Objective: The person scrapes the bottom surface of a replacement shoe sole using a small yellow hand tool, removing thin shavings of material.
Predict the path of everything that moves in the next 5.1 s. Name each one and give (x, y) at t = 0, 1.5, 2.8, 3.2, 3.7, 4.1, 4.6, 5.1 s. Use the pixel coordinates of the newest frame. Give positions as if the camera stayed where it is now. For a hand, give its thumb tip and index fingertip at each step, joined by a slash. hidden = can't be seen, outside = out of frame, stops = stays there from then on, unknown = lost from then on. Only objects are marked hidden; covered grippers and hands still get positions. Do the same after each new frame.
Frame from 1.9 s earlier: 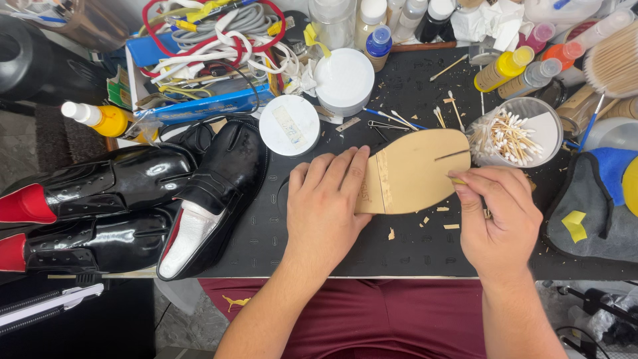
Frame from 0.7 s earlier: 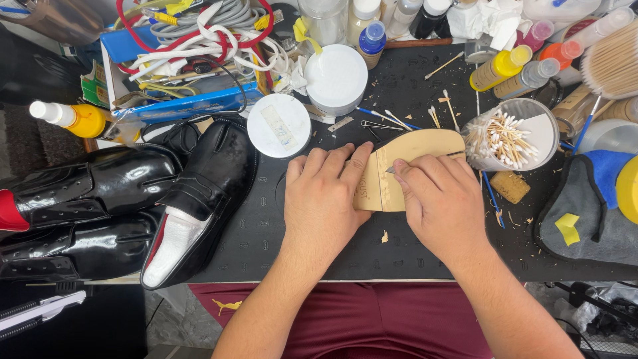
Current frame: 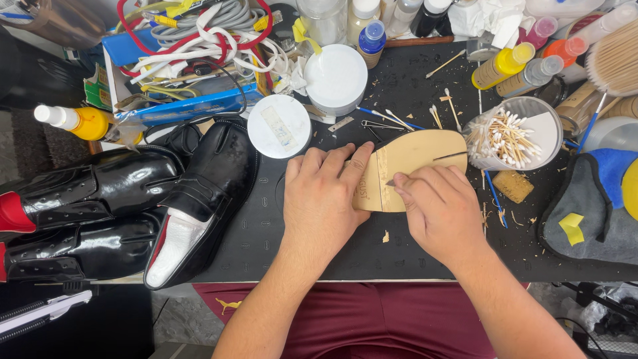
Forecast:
shoe with tan split-toe sole: (399, 171) (397, 167) (403, 172) (404, 173) (404, 173) (381, 172) (328, 196) (312, 203)
small yellow-handled blade: (392, 183) hidden hidden hidden hidden (427, 214) stops
left hand: (361, 208)/(366, 143) (364, 207)/(369, 141) (363, 211)/(374, 144) (364, 211)/(374, 144) (368, 204)/(372, 143) (358, 219)/(331, 153) (315, 245)/(279, 187) (304, 252)/(262, 195)
right hand: (400, 191)/(399, 183) (415, 181)/(400, 174) (413, 194)/(404, 187) (415, 207)/(401, 199) (411, 209)/(407, 202) (452, 219)/(460, 210) (474, 229)/(476, 222) (416, 152)/(429, 150)

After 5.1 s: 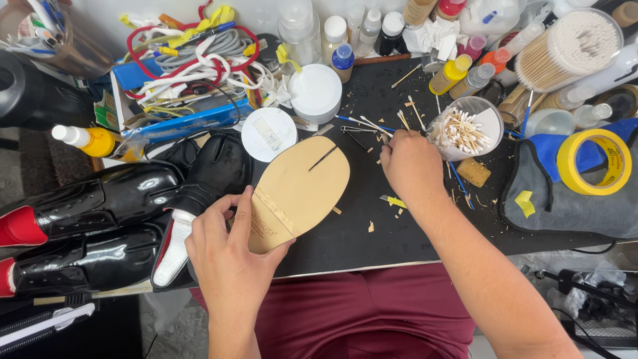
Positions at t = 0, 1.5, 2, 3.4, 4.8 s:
shoe with tan split-toe sole: (294, 196) (353, 168) (350, 166) stops
bare metal blade strip: hidden (359, 184) (344, 180) (341, 182) (342, 177)
left hand: (291, 243)/(249, 191) (329, 205)/(316, 148) stops
right hand: (386, 151)/(397, 150) (368, 191)/(373, 181) (354, 187)/(350, 177) (349, 194)/(347, 189) (355, 180)/(344, 174)

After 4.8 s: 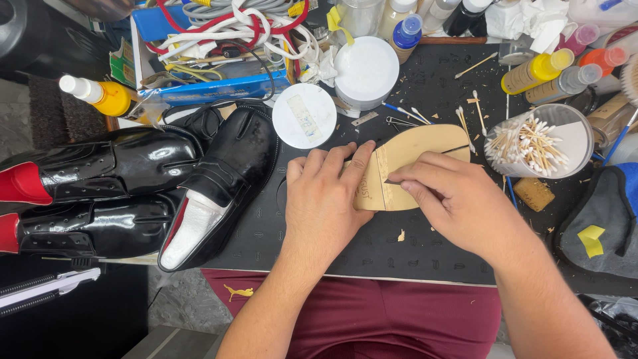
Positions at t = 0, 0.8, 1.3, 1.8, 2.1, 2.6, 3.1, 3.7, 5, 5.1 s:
shoe with tan split-toe sole: (399, 168) (400, 168) (401, 170) (404, 171) (404, 169) (404, 170) (409, 172) (414, 173) (405, 177) (405, 175)
small yellow-handled blade: (445, 218) (445, 218) (445, 218) (445, 218) (445, 218) (445, 218) (445, 218) (446, 228) (434, 203) (429, 206)
bare metal blade strip: (393, 182) (391, 183) (391, 189) (394, 201) (399, 196) (393, 195) (478, 176) stops
left hand: (367, 210)/(369, 142) (366, 211)/(368, 140) (363, 212)/(370, 144) (364, 210)/(370, 143) (366, 206)/(370, 141) (367, 205)/(369, 141) (399, 194)/(369, 143) (381, 191)/(371, 141) (363, 214)/(385, 147) (362, 213)/(375, 139)
right hand: (407, 188)/(395, 178) (407, 191)/(392, 179) (414, 205)/(393, 190) (410, 213)/(401, 205) (402, 211)/(400, 202) (397, 208)/(395, 205) (461, 206)/(466, 191) (443, 232)/(451, 223) (428, 211)/(427, 203) (426, 213)/(425, 205)

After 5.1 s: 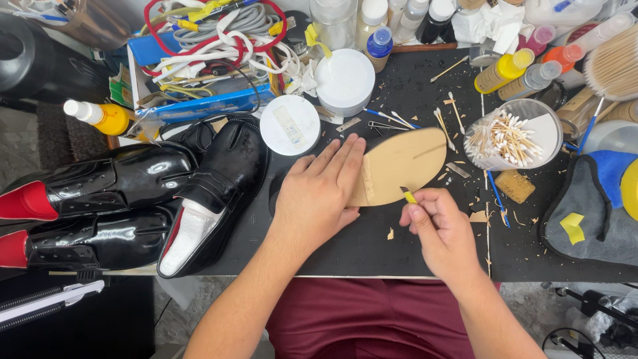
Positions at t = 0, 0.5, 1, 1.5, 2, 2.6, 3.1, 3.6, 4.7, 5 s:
shoe with tan split-toe sole: (389, 171) (392, 163) stops
small yellow-handled blade: (409, 196) (386, 200) (382, 195) (389, 192) (384, 188) (387, 188) (386, 190) (381, 190) stops
right hand: (413, 207)/(412, 200) (390, 216)/(386, 201) (386, 211)/(379, 204) (403, 207)/(394, 205) (392, 202)/(384, 193) (393, 206)/(388, 191) (398, 207)/(392, 206) (386, 207)/(379, 196) (389, 206)/(383, 192) (388, 207)/(380, 198)

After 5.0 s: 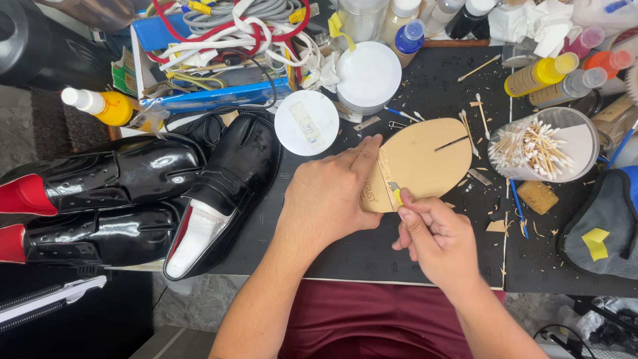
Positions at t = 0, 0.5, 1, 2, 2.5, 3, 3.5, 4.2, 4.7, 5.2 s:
right hand: (404, 213)/(395, 204) (406, 214)/(398, 201) (409, 215)/(400, 204) (405, 214)/(397, 201) (402, 214)/(394, 200) (407, 216)/(399, 207) (406, 219)/(398, 208) (397, 213)/(390, 201) (404, 211)/(396, 188) (425, 201)/(416, 186)

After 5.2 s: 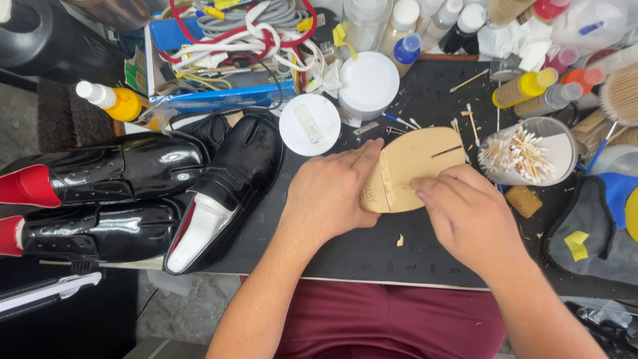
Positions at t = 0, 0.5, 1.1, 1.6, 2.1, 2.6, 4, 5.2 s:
small yellow-handled blade: hidden hidden hidden hidden (422, 187) (423, 184) (400, 212) (397, 205)
right hand: (425, 198)/(416, 183) (411, 197)/(401, 183) (416, 204)/(404, 189) (416, 207)/(410, 196) (413, 206)/(408, 188) (424, 201)/(396, 182) (400, 225)/(403, 207) (403, 225)/(399, 212)

